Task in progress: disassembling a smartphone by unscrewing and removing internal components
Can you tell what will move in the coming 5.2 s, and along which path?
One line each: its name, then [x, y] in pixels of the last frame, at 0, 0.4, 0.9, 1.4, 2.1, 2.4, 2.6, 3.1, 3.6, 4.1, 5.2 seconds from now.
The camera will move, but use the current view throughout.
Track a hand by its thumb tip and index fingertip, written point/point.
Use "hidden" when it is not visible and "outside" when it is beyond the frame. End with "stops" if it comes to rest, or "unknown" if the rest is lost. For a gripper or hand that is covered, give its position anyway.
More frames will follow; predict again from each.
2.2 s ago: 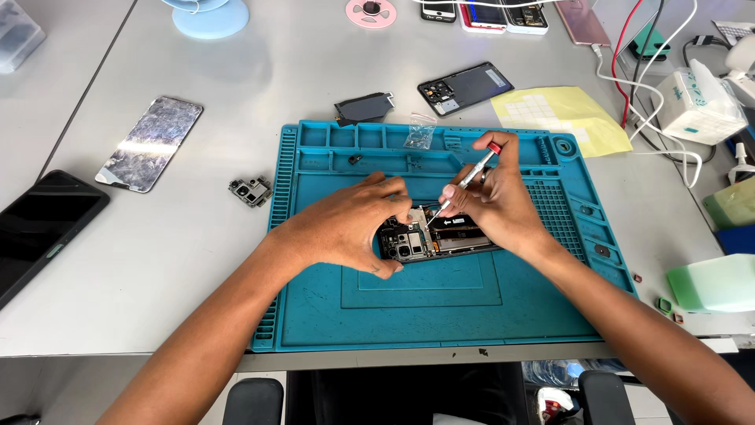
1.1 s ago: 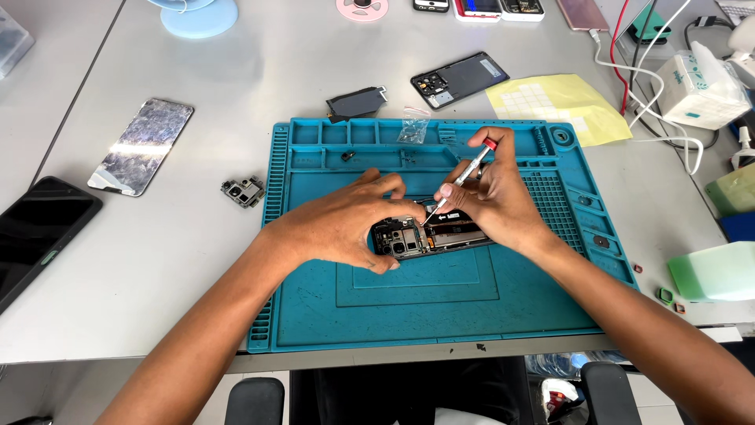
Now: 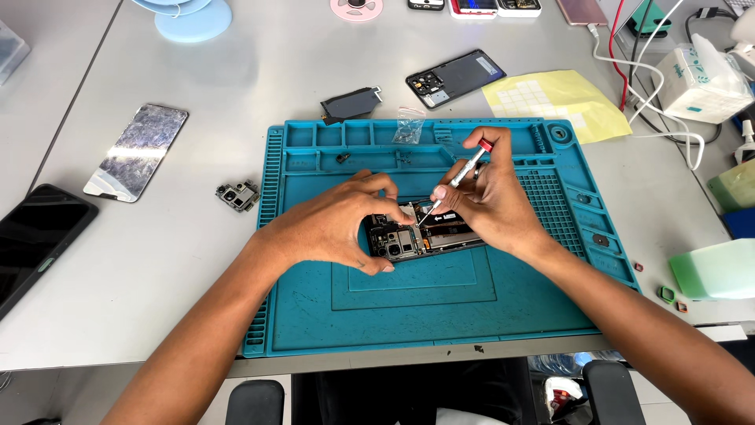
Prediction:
silver screwdriver with red cap: [455, 181] [455, 187] [453, 190] [459, 181] [456, 184] [455, 185] [456, 185] [456, 184] [451, 190] [443, 199] [435, 194]
right hand: [440, 190]/[465, 146] [439, 199]/[464, 157] [438, 201]/[461, 162] [445, 194]/[468, 147] [443, 201]/[463, 154] [443, 201]/[462, 155] [443, 201]/[463, 155] [445, 199]/[464, 153] [437, 208]/[452, 159] [431, 216]/[438, 173] [422, 215]/[427, 165]

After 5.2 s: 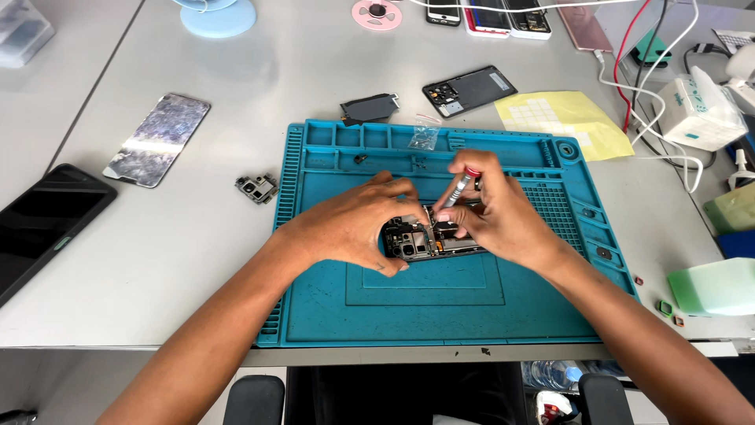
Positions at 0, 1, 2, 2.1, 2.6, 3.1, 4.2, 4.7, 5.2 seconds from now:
silver screwdriver with red cap: [454, 196] [475, 138] [474, 206] [474, 206] [475, 205] [476, 207] [479, 208] [465, 235] [456, 232]
left hand: [400, 274]/[418, 229] [396, 272]/[417, 227] [401, 268]/[435, 244] [400, 268]/[435, 244] [402, 266]/[435, 244] [404, 265]/[437, 248] [409, 266]/[431, 252] stops
right hand: [439, 216]/[449, 167] [461, 158]/[482, 108] [455, 221]/[479, 175] [456, 221]/[480, 175] [456, 220]/[481, 175] [457, 223]/[482, 175] [460, 223]/[486, 177] [455, 245]/[457, 207] [451, 250]/[433, 204]

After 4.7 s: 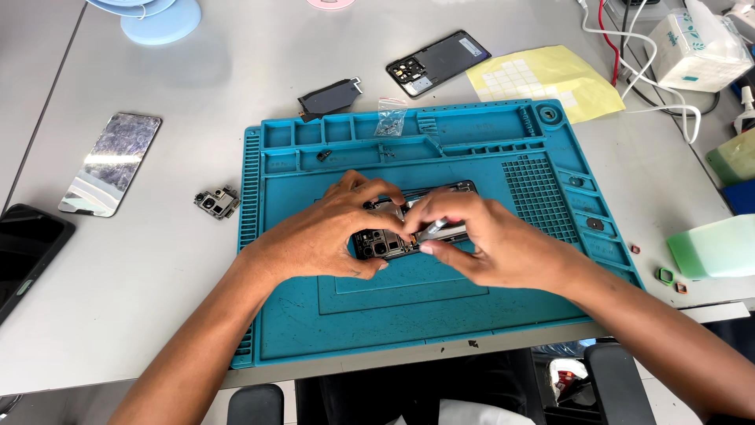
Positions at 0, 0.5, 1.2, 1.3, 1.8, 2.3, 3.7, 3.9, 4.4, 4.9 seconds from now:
silver screwdriver with red cap: [431, 230] [422, 228] [423, 225] [420, 221] [440, 131] [419, 115] [460, 139] [434, 162] [432, 173] [433, 173]
opened smartphone with exposed internals: [416, 222] [416, 223] [415, 222] [415, 225] [417, 225] [414, 224] [425, 222] [432, 226] stops
left hand: [380, 263]/[405, 242] [380, 268]/[402, 244] [380, 267]/[402, 243] [379, 267]/[405, 237] [374, 282]/[372, 198] [369, 278]/[372, 195] [372, 271]/[375, 194] [379, 272]/[378, 198] [389, 280]/[380, 206] [389, 279]/[380, 206]
right hand: [425, 240]/[416, 203] [421, 246]/[391, 202] [413, 248]/[400, 209] [412, 250]/[415, 205] [422, 158]/[438, 93] [404, 130]/[420, 80] [438, 151]/[453, 128] [414, 181]/[438, 109] [411, 187]/[435, 126] [411, 187]/[435, 126]

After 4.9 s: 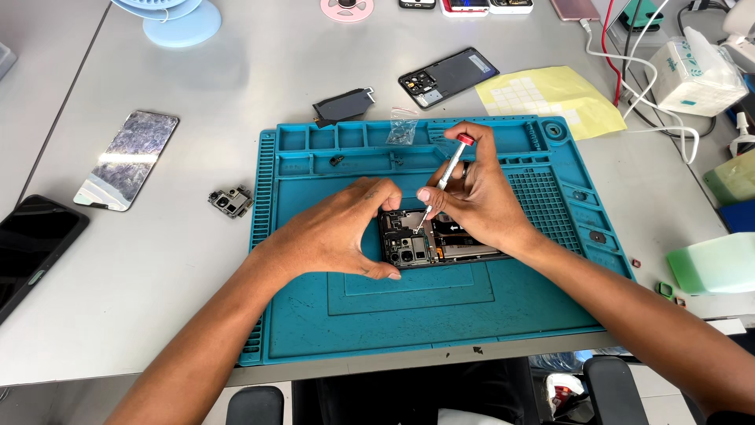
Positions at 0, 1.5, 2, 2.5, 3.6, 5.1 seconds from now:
silver screwdriver with red cap: [444, 181] [437, 195] [430, 204] [433, 204] [427, 202] [415, 120]
right hand: [422, 194]/[447, 136] [421, 217]/[433, 163] [423, 219]/[418, 168] [417, 223]/[419, 175] [415, 227]/[415, 174] [405, 140]/[412, 86]

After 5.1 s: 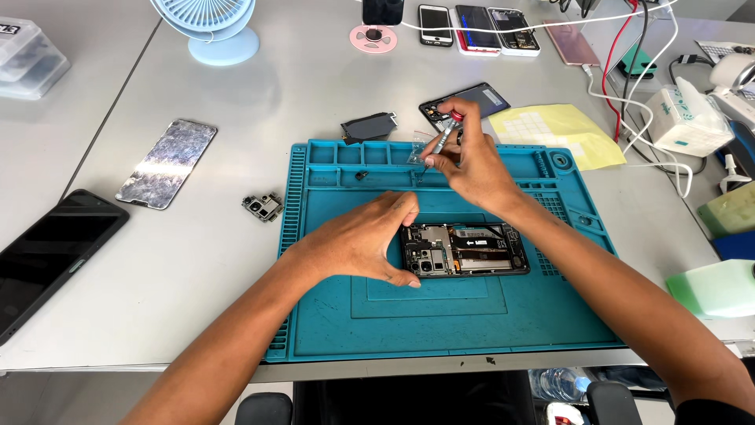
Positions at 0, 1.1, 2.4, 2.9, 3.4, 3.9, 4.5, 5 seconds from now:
silver screwdriver with red cap: [441, 142] [488, 160] [461, 185] [464, 184] [462, 188] [463, 187] [466, 186] [457, 194]
left hand: [413, 290]/[411, 224] [419, 290]/[408, 225] [421, 293]/[410, 228] [419, 290]/[411, 227] [419, 291]/[412, 229] [422, 293]/[428, 233] [421, 292]/[426, 231] [417, 290]/[415, 226]
right hand: [430, 159]/[442, 111] [475, 167]/[485, 155] [439, 194]/[468, 148] [440, 193]/[474, 145] [438, 198]/[470, 150] [440, 196]/[472, 149] [443, 195]/[477, 146] [437, 208]/[461, 158]

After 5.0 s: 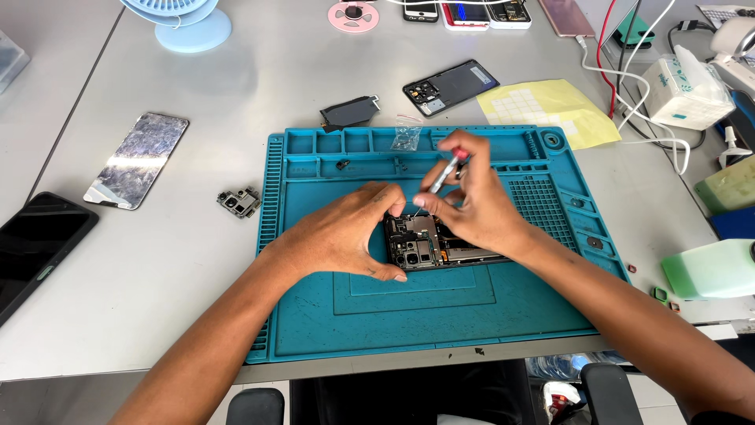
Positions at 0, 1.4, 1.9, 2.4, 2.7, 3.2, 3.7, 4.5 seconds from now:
silver screwdriver with red cap: [440, 181] [429, 182] [474, 143] [471, 150] [445, 180] stops
left hand: [401, 283]/[396, 217] [403, 286]/[391, 221] [402, 286]/[401, 227] [398, 279]/[403, 224] [397, 276]/[398, 218] [399, 273]/[402, 224] [403, 275]/[413, 231] [402, 276]/[408, 238]
right hand: [420, 197]/[442, 142] [418, 204]/[419, 153] [456, 160]/[482, 115] [455, 166]/[477, 116] [433, 200]/[450, 144] [427, 202]/[446, 152] [429, 199]/[448, 151] [431, 197]/[452, 147]

